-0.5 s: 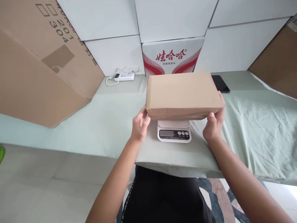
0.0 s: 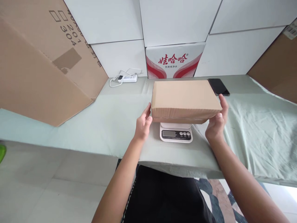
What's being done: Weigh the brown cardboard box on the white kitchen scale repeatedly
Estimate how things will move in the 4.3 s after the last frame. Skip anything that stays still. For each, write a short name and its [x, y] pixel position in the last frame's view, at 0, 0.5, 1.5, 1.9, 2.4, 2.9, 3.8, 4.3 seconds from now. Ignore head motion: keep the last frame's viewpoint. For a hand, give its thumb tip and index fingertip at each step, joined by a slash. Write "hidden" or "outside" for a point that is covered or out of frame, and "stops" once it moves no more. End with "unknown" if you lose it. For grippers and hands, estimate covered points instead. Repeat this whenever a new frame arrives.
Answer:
small brown cardboard box: [185, 102] [185, 84] [180, 81] [180, 86] [177, 89] [177, 88] [187, 98] [185, 101]
left hand: [152, 115]/[153, 103] [160, 93]/[161, 88] [155, 94]/[156, 89] [158, 95]/[159, 90] [158, 94]/[158, 92] [157, 94]/[156, 90] [150, 119]/[155, 105] [148, 119]/[154, 107]
right hand: [214, 117]/[218, 97] [210, 95]/[213, 74] [202, 97]/[205, 75] [201, 96]/[202, 80] [196, 95]/[197, 82] [195, 95]/[199, 82] [209, 117]/[217, 94] [212, 114]/[213, 97]

